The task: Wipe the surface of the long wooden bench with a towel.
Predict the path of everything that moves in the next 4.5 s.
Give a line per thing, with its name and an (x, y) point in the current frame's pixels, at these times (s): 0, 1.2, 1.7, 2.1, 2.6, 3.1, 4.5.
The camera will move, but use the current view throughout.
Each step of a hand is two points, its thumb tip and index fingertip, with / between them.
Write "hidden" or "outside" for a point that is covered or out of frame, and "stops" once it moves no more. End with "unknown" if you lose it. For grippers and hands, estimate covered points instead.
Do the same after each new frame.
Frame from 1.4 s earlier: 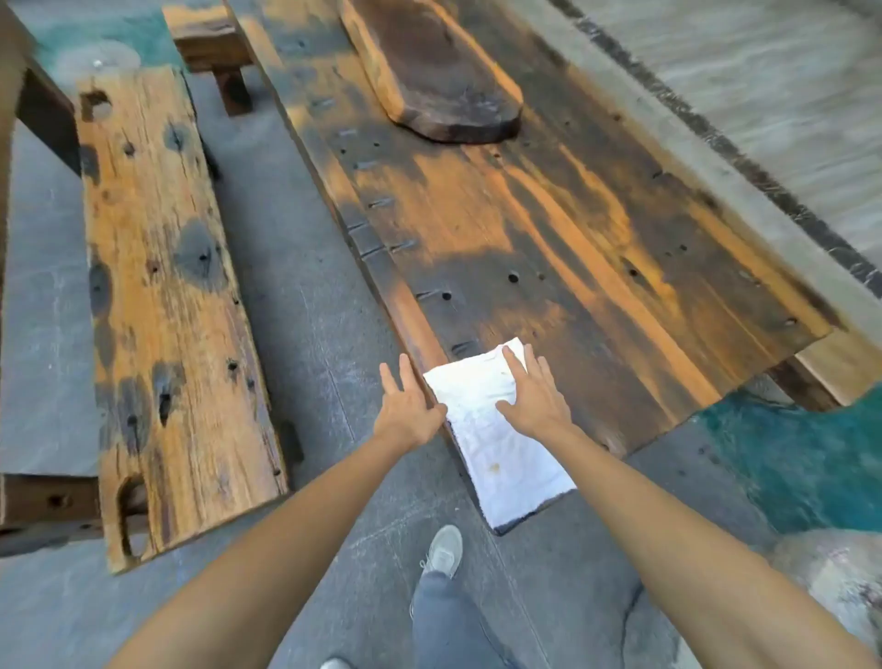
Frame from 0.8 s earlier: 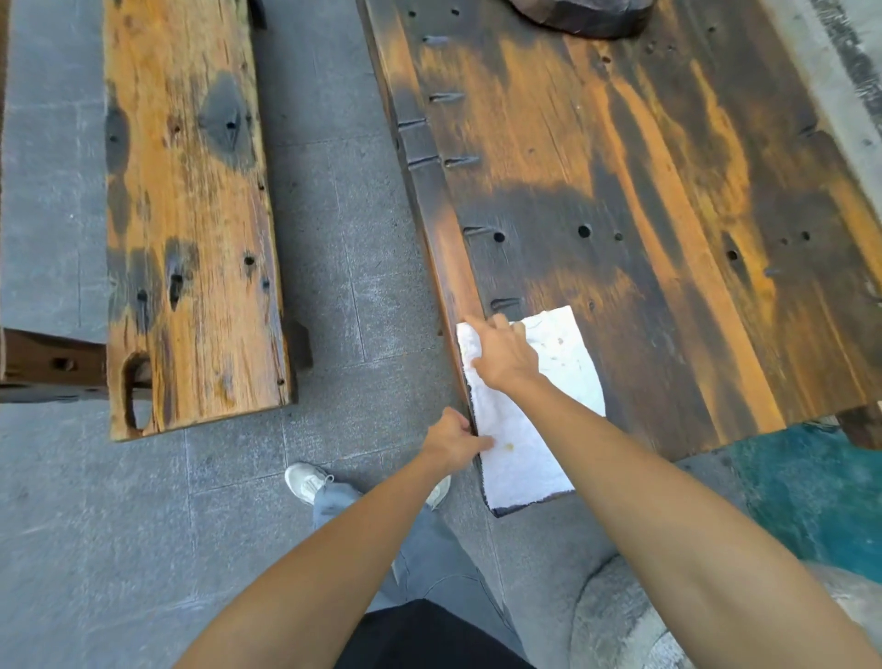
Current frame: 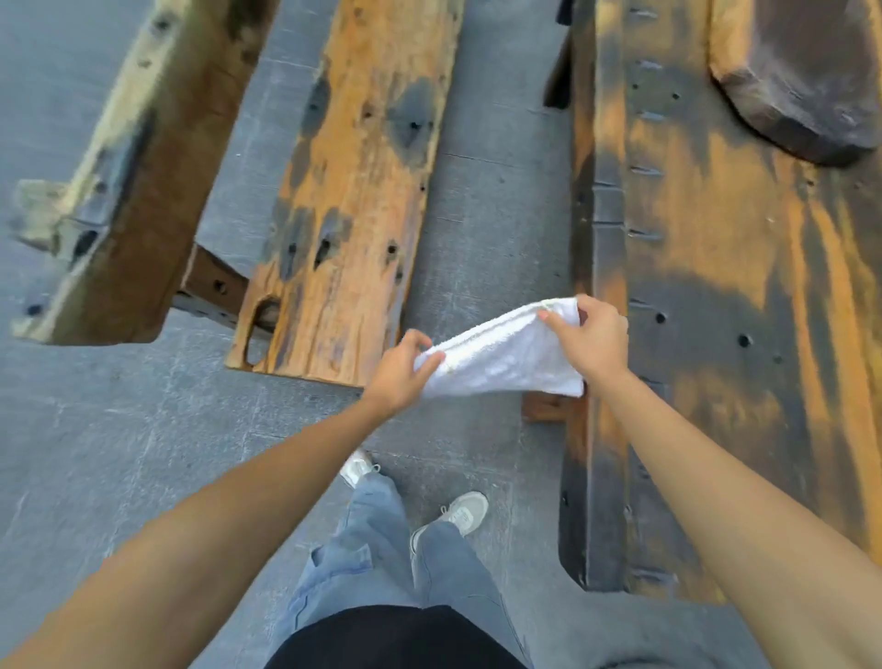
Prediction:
white towel: (503, 356) (324, 343) (332, 352) (327, 244) (335, 257) (350, 329) (384, 90)
left hand: (443, 356)/(430, 358) (283, 320)/(284, 320) (319, 360)/(310, 341) (324, 244)/(314, 224) (332, 258)/(319, 239) (355, 331)/(351, 307) (380, 91)/(369, 72)
right hand: (544, 311)/(568, 332) (389, 327)/(387, 325) (338, 366)/(350, 345) (339, 248)/(351, 227) (345, 262)/(356, 240) (367, 334)/(384, 321) (391, 91)/(399, 75)

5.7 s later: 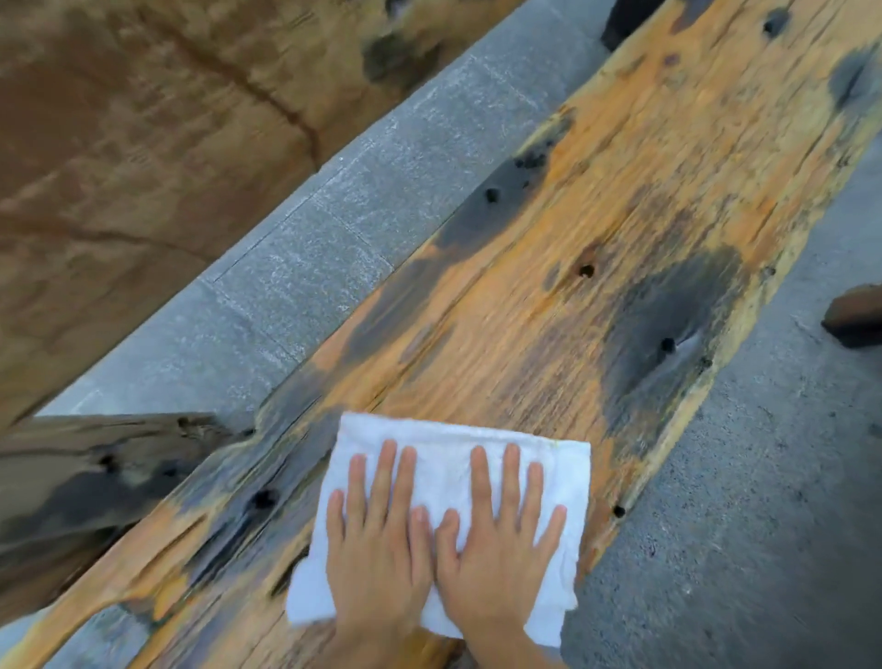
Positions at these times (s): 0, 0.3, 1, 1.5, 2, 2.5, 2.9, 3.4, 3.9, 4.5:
white towel: (445, 528) (491, 302) (578, 372) (630, 336) (629, 115) (695, 325) (707, 254) (707, 35) (756, 89) (798, 121)
left hand: (414, 511)/(405, 459) (464, 291)/(445, 249) (560, 390)/(525, 342) (601, 329)/(582, 293) (601, 121)/(570, 95) (686, 342)/(654, 301) (693, 233)/(651, 206) (684, 5)/(641, 1) (738, 85)/(707, 56) (788, 98)/(770, 72)
right hand: (452, 518)/(481, 458) (496, 290)/(517, 243) (590, 383)/(609, 337) (631, 303)/(652, 268) (620, 97)/(621, 63) (706, 326)/(707, 283) (717, 239)/(727, 212) outside (759, 78)/(758, 46) (824, 106)/(842, 96)

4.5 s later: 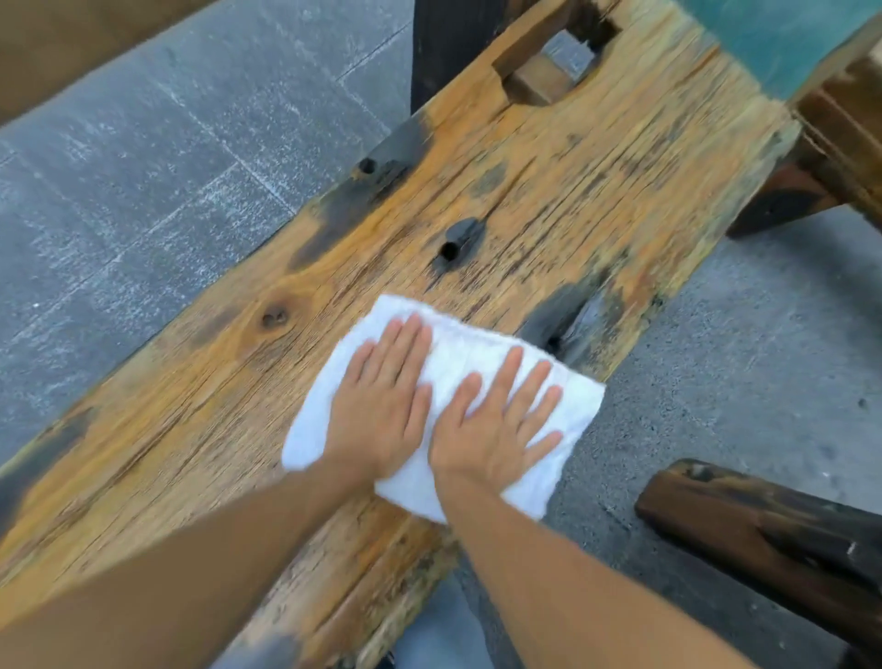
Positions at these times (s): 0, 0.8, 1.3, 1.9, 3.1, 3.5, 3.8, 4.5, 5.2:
white towel: (444, 408) (524, 155) (560, 297) (672, 109) (650, 162) (545, 240) (504, 177) (599, 32) (716, 97)
left hand: (419, 385)/(417, 331) (500, 125)/(491, 76) (532, 283)/(503, 239) (657, 87)/(642, 43) (630, 168)/(600, 126) (530, 258)/(466, 256) (534, 193)/(466, 227) (624, 23)/(565, 33) (736, 142)/(707, 107)
right hand: (484, 384)/(525, 358) (538, 127)/(570, 105) (577, 284)/(616, 255) (703, 80)/(736, 78) (663, 158)/(693, 134) (530, 248)/(519, 199) (507, 186)/(468, 166) (619, 6)/outside (774, 145)/(764, 101)

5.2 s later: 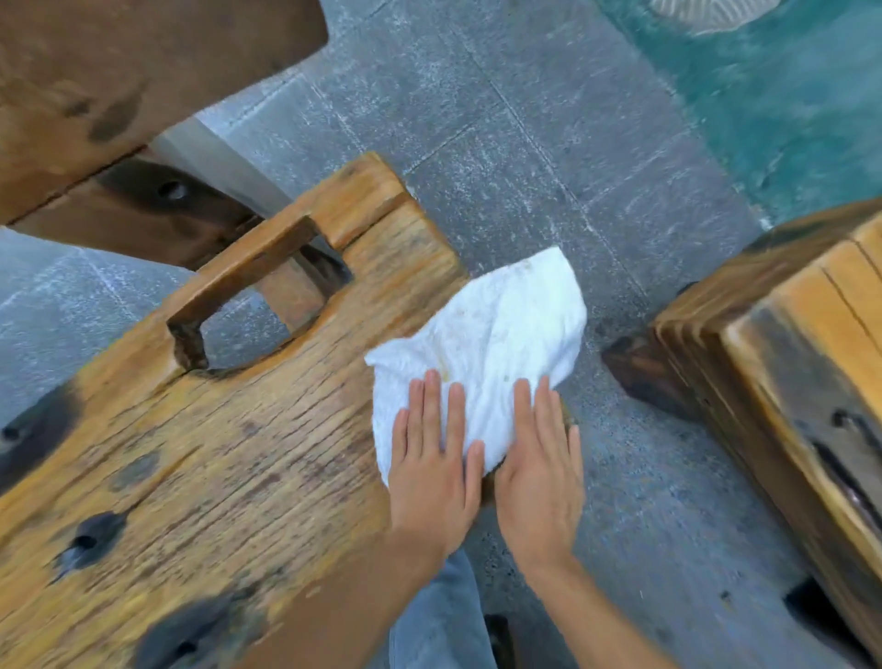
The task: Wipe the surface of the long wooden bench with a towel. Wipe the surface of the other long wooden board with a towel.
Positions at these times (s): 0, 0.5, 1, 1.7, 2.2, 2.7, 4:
white towel: (475, 366) (491, 444) (474, 477) (854, 475) (853, 411) outside outside
left hand: (469, 440)/(449, 386) (462, 532)/(478, 468) (462, 434)/(466, 401) (789, 402)/(811, 386) outside/(833, 405) outside outside
right hand: (522, 449)/(528, 388) (493, 557)/(505, 511) (557, 451)/(576, 344) outside (831, 453)/(880, 435) outside outside

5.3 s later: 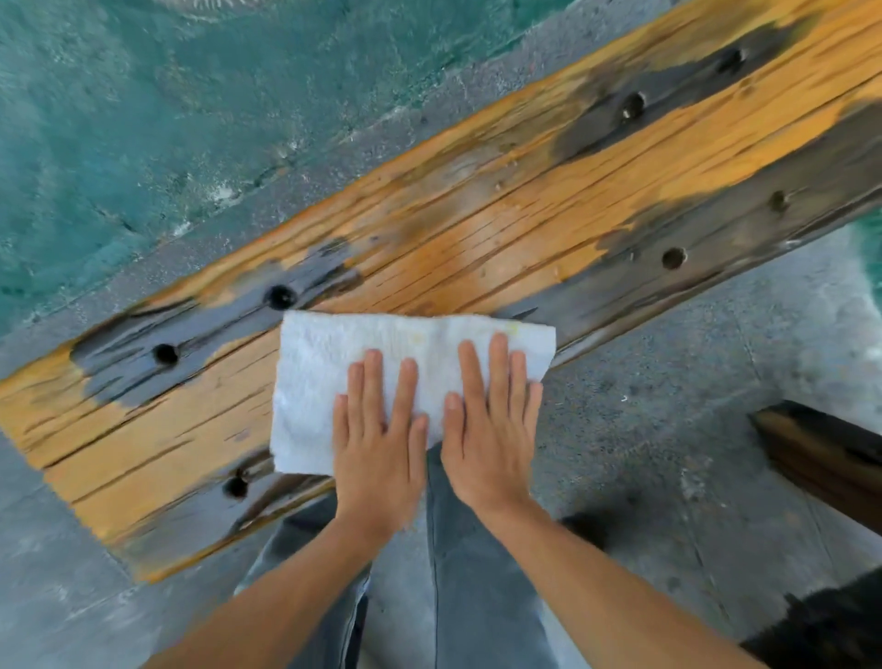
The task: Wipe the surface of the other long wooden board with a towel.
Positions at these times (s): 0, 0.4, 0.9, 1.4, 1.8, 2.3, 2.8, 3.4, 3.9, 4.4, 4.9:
white towel: (408, 390) (478, 169) (482, 333) (614, 105) (665, 193) (806, 39) (849, 32) (870, 51) outside outside outside
left hand: (417, 416)/(400, 362) (453, 120)/(434, 124) (494, 355)/(465, 304) (621, 83)/(578, 55) (682, 214)/(644, 174) (834, 113)/(805, 61) outside/(856, 32) outside outside outside outside
right hand: (458, 394)/(474, 343) (509, 129)/(525, 76) (537, 359)/(564, 309) (660, 73)/(678, 22) (722, 195)/(761, 145) (822, 146)/(875, 104) outside outside/(866, 107) outside outside outside

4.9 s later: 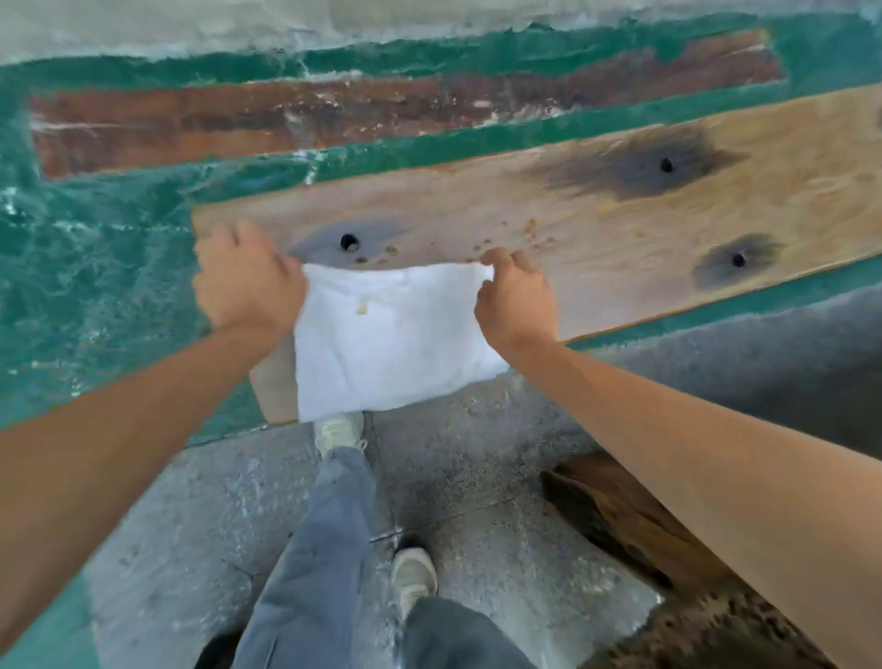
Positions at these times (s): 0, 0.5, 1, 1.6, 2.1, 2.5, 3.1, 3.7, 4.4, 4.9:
white towel: (395, 338) (372, 341) (330, 308) (482, 195) (412, 244) (284, 299) (474, 254) (723, 206) (721, 203) (575, 238)
left hand: (278, 258)/(256, 252) (357, 352)/(355, 312) (324, 304)/(316, 259) (469, 173)/(469, 140) (386, 238)/(424, 212) (245, 310)/(301, 286) (502, 233)/(539, 210) (754, 168)/(789, 152) (743, 174)/(763, 134) (582, 223)/(601, 191)
right hand: (497, 286)/(489, 257) (385, 336)/(429, 308) (348, 305)/(397, 280) (506, 201)/(534, 175) (415, 269)/(460, 266) (261, 336)/(309, 364) (514, 271)/(543, 306) (767, 207)/(797, 238) (748, 214)/(780, 237) (575, 253)/(611, 280)

